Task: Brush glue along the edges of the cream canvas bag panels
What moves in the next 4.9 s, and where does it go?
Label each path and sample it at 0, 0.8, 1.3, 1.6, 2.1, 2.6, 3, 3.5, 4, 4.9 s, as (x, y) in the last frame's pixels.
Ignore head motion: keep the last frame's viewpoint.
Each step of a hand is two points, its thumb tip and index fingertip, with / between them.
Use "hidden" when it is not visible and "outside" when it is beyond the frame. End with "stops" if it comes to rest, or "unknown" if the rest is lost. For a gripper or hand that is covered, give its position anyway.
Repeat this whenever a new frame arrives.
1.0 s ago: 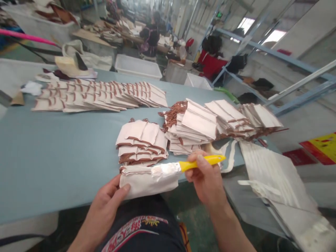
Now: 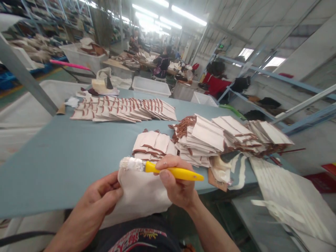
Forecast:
yellow-handled glue brush: (160, 169) (163, 173) (164, 173) (171, 171) (166, 162) (169, 164) (168, 167) (178, 161) (163, 166) (172, 168)
bunch of cream canvas bag panels: (139, 196) (142, 193) (147, 185) (149, 188) (147, 184) (148, 179) (147, 179) (149, 178) (143, 182) (133, 165)
left hand: (132, 190)/(136, 176) (136, 187)/(140, 174) (139, 183)/(143, 171) (141, 185)/(144, 173) (141, 184)/(145, 169) (141, 178)/(142, 164) (138, 185)/(141, 163) (140, 178)/(142, 162) (141, 181)/(141, 165) (125, 190)/(136, 195)
right hand: (160, 174)/(154, 173) (163, 172)/(158, 172) (166, 172)/(160, 172) (171, 171)/(166, 172) (161, 162)/(158, 164) (163, 167)/(161, 166) (168, 172)/(163, 170) (168, 163)/(167, 162) (162, 168)/(159, 167) (169, 158)/(169, 167)

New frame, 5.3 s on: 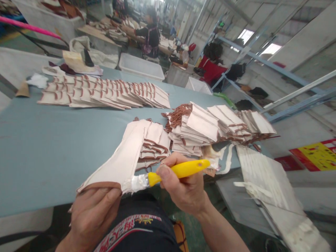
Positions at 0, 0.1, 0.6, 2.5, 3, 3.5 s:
yellow-handled glue brush: (164, 176) (168, 170) (176, 159) (157, 160) (141, 179) (160, 171)
bunch of cream canvas bag panels: (120, 163) (120, 164) (122, 167) (126, 168) (122, 166) (122, 174)
left hand: (113, 191)/(125, 196) (114, 190)/(126, 194) (117, 193)/(127, 196) (118, 178)/(114, 168) (118, 180)/(110, 187) (117, 184)/(114, 171)
right hand: (158, 163)/(161, 171) (160, 162)/(163, 170) (164, 151)/(166, 159) (161, 148)/(159, 159) (146, 164)/(145, 175) (169, 165)/(160, 169)

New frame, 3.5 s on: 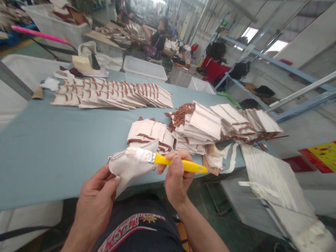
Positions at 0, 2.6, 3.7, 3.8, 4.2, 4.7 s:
yellow-handled glue brush: (166, 161) (174, 170) (175, 156) (168, 158) (182, 147) (174, 163)
bunch of cream canvas bag panels: (130, 167) hidden (142, 179) (142, 180) (138, 168) (127, 153)
right hand: (174, 155)/(165, 160) (179, 167)/(165, 173) (169, 154)/(158, 157) (165, 154)/(156, 157) (190, 138)/(174, 147) (167, 155)/(161, 167)

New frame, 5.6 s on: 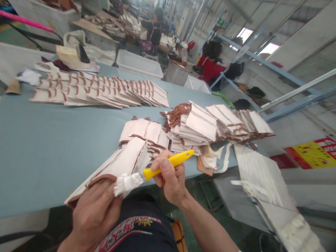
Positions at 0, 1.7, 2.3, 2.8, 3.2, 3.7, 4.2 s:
yellow-handled glue brush: (155, 171) (166, 176) (169, 185) (132, 207) (133, 200) (159, 178) (155, 191)
bunch of cream canvas bag panels: (117, 167) (134, 188) (105, 166) (120, 169) (116, 168) (110, 170) (103, 168)
left hand: (115, 185)/(124, 187) (121, 181)/(127, 176) (111, 181)/(105, 201) (109, 185)/(106, 185) (105, 187)/(102, 200) (101, 193)/(98, 222) (104, 192)/(106, 207)
right hand: (168, 155)/(157, 170) (157, 193)/(149, 175) (174, 181)/(160, 184) (126, 207)/(115, 205) (137, 192)/(124, 193) (173, 168)/(155, 177) (139, 190)/(132, 194)

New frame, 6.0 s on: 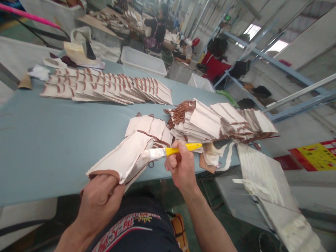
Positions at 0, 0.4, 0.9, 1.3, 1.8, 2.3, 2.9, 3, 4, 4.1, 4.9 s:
yellow-handled glue brush: (172, 150) (156, 150) (168, 156) (175, 158) (177, 156) (175, 161) (162, 143) (164, 145) (164, 159) (165, 155) (153, 157)
bunch of cream canvas bag panels: (126, 158) (132, 171) (143, 170) (149, 170) (155, 175) (152, 182) (132, 175) (131, 175) (125, 158) (126, 157) (133, 152)
left hand: (117, 178)/(114, 198) (124, 181)/(118, 199) (118, 184)/(124, 179) (122, 180)/(133, 178) (135, 192)/(146, 206) (143, 203)/(134, 207) (124, 184)/(124, 197) (121, 182)/(121, 194) (106, 175)/(110, 193) (107, 176)/(110, 194) (117, 172)/(118, 197)
right hand: (180, 140)/(170, 150) (151, 150)/(143, 148) (157, 166)/(148, 159) (165, 168)/(154, 156) (175, 168)/(162, 157) (173, 177)/(154, 163) (169, 145)/(156, 142) (174, 145)/(159, 144) (174, 133)/(164, 156) (174, 133)/(163, 155) (161, 132)/(154, 156)

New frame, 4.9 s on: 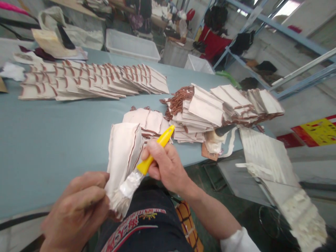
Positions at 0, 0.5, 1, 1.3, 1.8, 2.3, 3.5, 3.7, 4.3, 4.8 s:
yellow-handled glue brush: (144, 167) (148, 162) (152, 144) (164, 152) (167, 175) (186, 188) (175, 214) (211, 189) (185, 184) (174, 172)
bunch of cream canvas bag panels: (123, 157) (127, 157) (126, 173) (131, 174) (138, 178) (138, 181) (135, 208) (143, 193) (136, 168) (134, 163)
left hand: (105, 185)/(110, 212) (100, 182)/(105, 204) (105, 179)/(110, 196) (102, 175)/(100, 182) (125, 173)/(125, 166) (132, 177)/(131, 170) (131, 201)/(134, 195) (129, 208)/(130, 225) (123, 201)/(133, 205) (126, 192)/(133, 196)
right hand: (149, 136)/(146, 162) (154, 133)/(149, 155) (147, 148)/(138, 143) (163, 159)/(154, 151) (162, 192)/(152, 172) (177, 203)/(165, 190) (172, 227)/(157, 225) (218, 190)/(187, 186) (187, 179)/(174, 192) (178, 159)/(166, 173)

